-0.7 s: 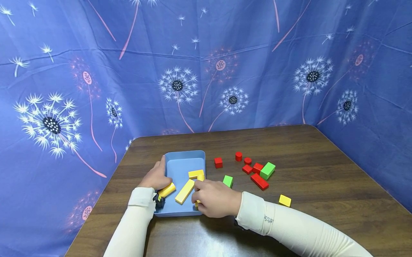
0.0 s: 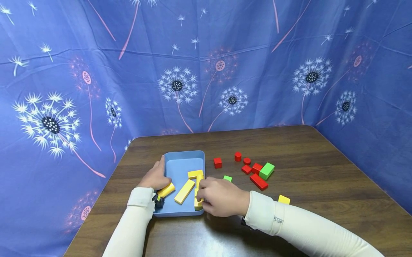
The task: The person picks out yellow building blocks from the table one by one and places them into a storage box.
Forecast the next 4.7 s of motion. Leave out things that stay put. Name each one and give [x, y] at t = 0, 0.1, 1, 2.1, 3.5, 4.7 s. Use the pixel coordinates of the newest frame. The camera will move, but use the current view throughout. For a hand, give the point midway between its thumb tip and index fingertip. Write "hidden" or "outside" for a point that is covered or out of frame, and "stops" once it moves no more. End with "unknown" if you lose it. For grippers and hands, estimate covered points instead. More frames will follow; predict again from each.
right hand: [205, 205] [207, 204] [216, 200] [238, 200] [270, 206] [288, 209]

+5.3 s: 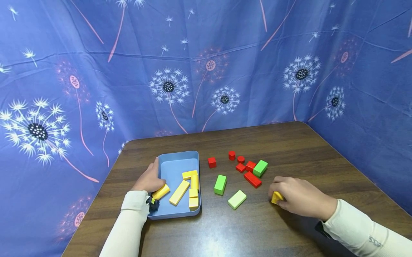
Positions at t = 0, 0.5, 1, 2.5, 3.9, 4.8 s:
small yellow block: [277, 198] [268, 194] [254, 190] [214, 193] [190, 198] [182, 202]
right hand: [280, 203] [271, 199] [259, 196] [215, 196] [190, 201] [182, 206]

